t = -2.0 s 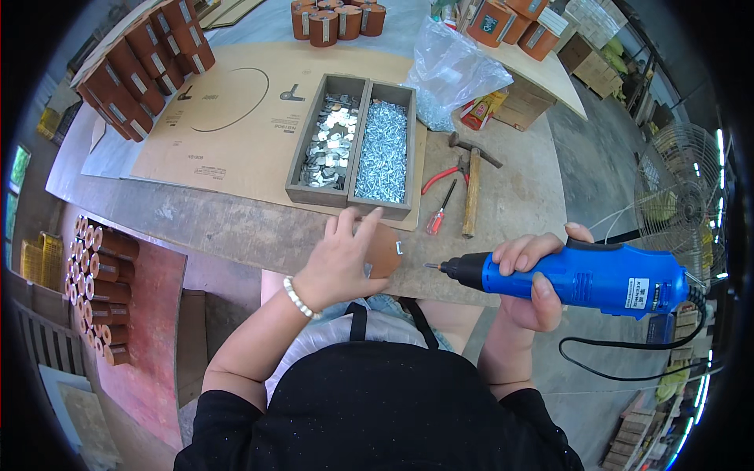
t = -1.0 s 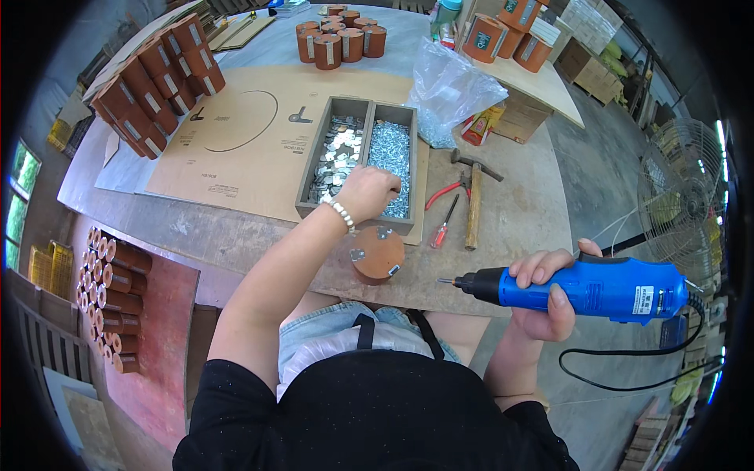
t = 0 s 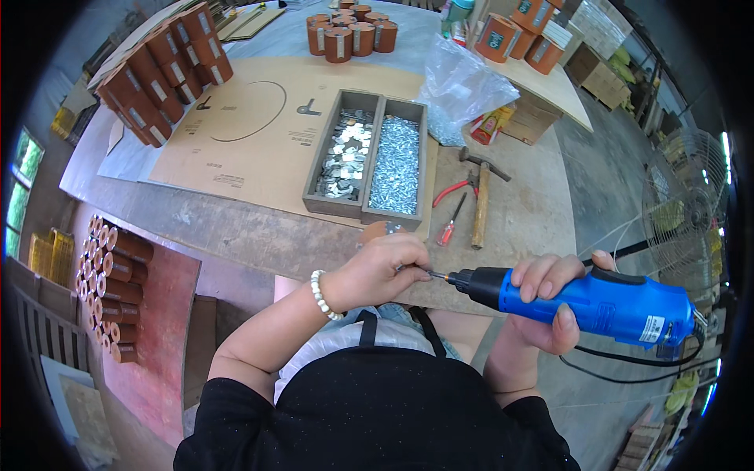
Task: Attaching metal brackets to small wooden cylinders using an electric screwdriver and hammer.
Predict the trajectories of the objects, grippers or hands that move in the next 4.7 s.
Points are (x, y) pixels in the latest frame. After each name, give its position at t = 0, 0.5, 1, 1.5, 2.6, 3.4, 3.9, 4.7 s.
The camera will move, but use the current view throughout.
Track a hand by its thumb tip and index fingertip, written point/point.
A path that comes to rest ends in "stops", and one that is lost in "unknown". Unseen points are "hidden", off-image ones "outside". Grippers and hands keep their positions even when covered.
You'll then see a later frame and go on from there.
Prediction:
blue electric screwdriver: (583, 303) (570, 283) (576, 289) (578, 294) (563, 289) (543, 278) (470, 241) (382, 206)
small silver screw: (429, 272) (421, 261) (427, 260) (432, 266) (423, 271) (405, 272) (375, 255) hidden
left hand: (425, 278)/(423, 269) (362, 166)/(363, 155) (335, 170)/(340, 163) (404, 252)/(407, 231) (378, 276)/(380, 256) stops
right hand: (565, 317)/(609, 238) (573, 296)/(607, 227) (576, 303)/(614, 234) (581, 305)/(611, 238) (567, 295)/(595, 232) (544, 287)/(576, 223) (473, 255)/(515, 192) (409, 247)/(453, 182)

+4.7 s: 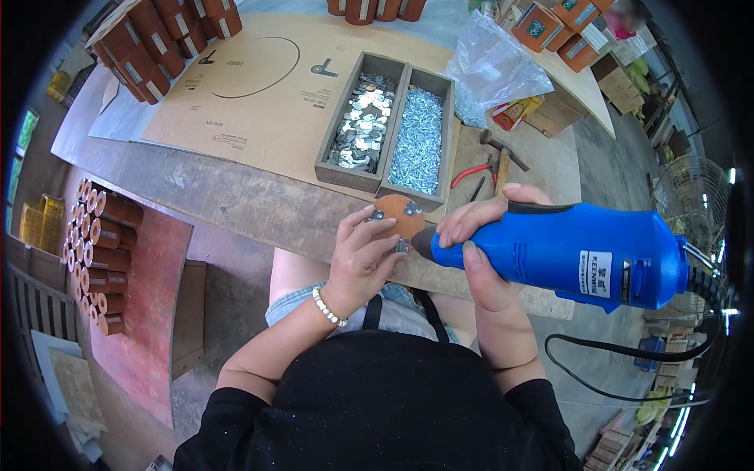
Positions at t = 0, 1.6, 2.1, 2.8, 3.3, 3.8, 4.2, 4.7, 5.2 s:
blue electric screwdriver: (563, 252) (545, 217) (568, 211) (533, 214) stops
brown wooden cylinder with metal brackets: (398, 219) hidden (395, 221) (391, 224) (392, 225) (387, 227) (397, 230) (416, 236) (417, 236)
red-handled screwdriver: (476, 192) (476, 192) (476, 192) (476, 192) (476, 192) (469, 207) (468, 217) (535, 256) (465, 251)
right hand: (456, 243)/(511, 178) (431, 233)/(466, 166) (565, 196)/(567, 193) (489, 207)/(498, 189) (409, 226)/(416, 203) (453, 216)/(468, 198) (457, 227)/(468, 210) (561, 258)/(570, 234) (504, 232)/(490, 236)

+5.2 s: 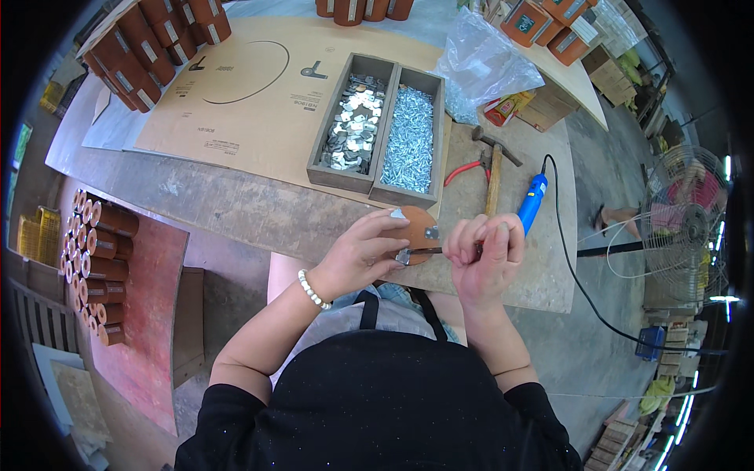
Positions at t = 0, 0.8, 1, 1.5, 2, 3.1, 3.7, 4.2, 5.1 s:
brown wooden cylinder with metal brackets: (412, 235) (412, 234) (411, 233) (408, 232) (413, 238) (287, 35) (330, 4) stops
red-handled screwdriver: (459, 250) (450, 252) (452, 240) (462, 236) (479, 236) (470, 191) hidden hidden hidden
left hand: (395, 266)/(405, 245) (396, 268)/(406, 246) (394, 267)/(405, 246) (395, 265)/(404, 246) (393, 266)/(404, 248) (299, 64)/(275, 47) (339, 18)/(318, 9) (244, 14)/(218, 13) (229, 22)/(197, 27)
right hand: (498, 229)/(485, 233) (448, 227)/(445, 221) (434, 233)/(439, 230) (444, 249)/(445, 242) (497, 226)/(492, 222) (456, 216)/(460, 203) (454, 223)/(454, 209) (452, 226)/(462, 210) (457, 225)/(462, 211)

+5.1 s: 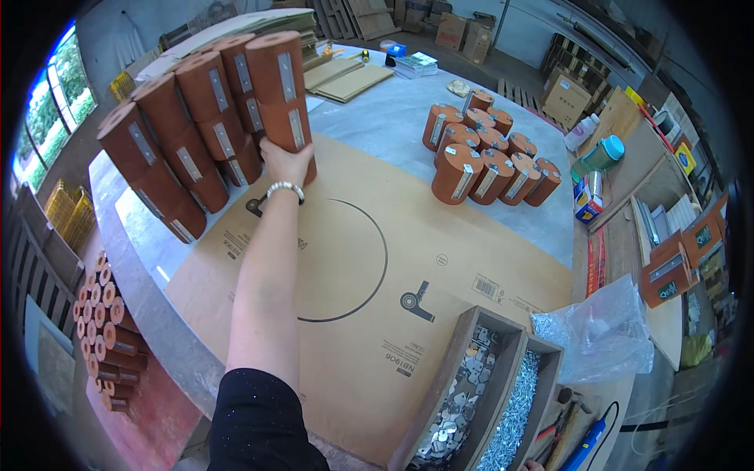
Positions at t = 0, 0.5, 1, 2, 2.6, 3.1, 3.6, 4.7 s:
blue electric screwdriver: (586, 445) (586, 445) (586, 445) (586, 445) (586, 445) (579, 447) (589, 470) hidden
brown wooden cylinder with metal strips: (277, 68) (272, 191) (349, 414) hidden outside outside outside outside
stack of two brown wooden cylinders: (290, 137) (309, 280) (351, 404) (356, 426) stops
left hand: (312, 146)/(268, 137) (340, 293)/(286, 268) (382, 414)/(321, 389) outside outside outside outside/(505, 455) outside
right hand: outside/(519, 462) (507, 468)/(515, 460) (509, 461)/(516, 455) outside outside (561, 458)/(580, 452) outside/(589, 460) unknown

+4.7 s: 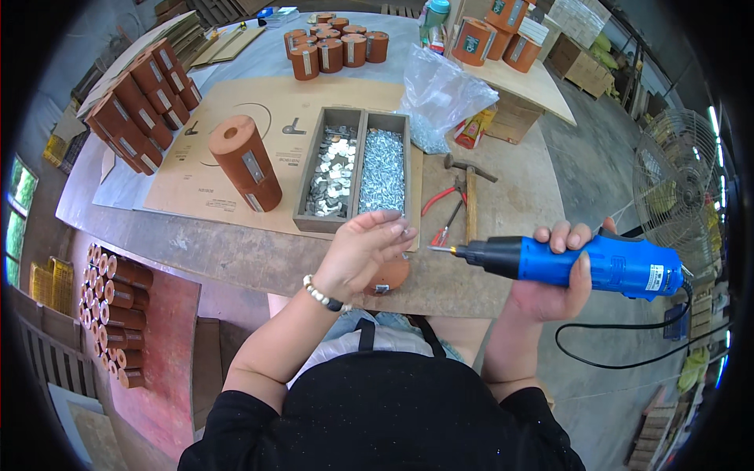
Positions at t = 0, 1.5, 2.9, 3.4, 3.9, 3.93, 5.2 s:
blue electric screwdriver: (577, 264) (538, 286) (543, 288) (535, 300) (528, 284) (528, 281) (559, 275)
small silver screw: hidden (398, 286) (400, 290) (398, 303) (398, 305) (397, 305) (412, 287)
left hand: (393, 224)/(398, 213) (390, 287)/(391, 283) (390, 290)/(393, 285) (393, 306)/(394, 302) (392, 306)/(394, 302) (391, 307)/(394, 302) (338, 201)/(335, 187)
right hand: (582, 262)/(610, 215) (504, 306)/(568, 224) (517, 307)/(577, 226) (493, 353)/(553, 259) (474, 326)/(526, 227) (476, 321)/(524, 226) (548, 287)/(578, 215)

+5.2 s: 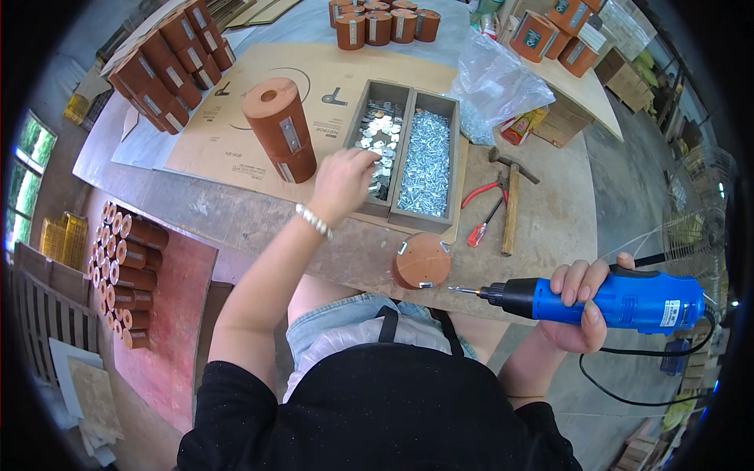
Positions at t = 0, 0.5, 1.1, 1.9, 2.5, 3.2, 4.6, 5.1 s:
blue electric screwdriver: (601, 300) (607, 314) (598, 308) (574, 296) (568, 296) (566, 293) (566, 270) (562, 262)
small silver screw: (454, 288) (469, 290) (461, 291) (433, 273) hidden hidden hidden hidden
left hand: (376, 180)/(375, 165) (364, 169)/(367, 165) (417, 294)/(423, 282) stops
right hand: (591, 311)/(628, 243) (595, 320)/(637, 256) (587, 318)/(627, 251) (510, 296)/(569, 235) (491, 295)/(547, 237) (465, 284)/(513, 235) (464, 275)/(509, 224) (455, 272)/(492, 224)

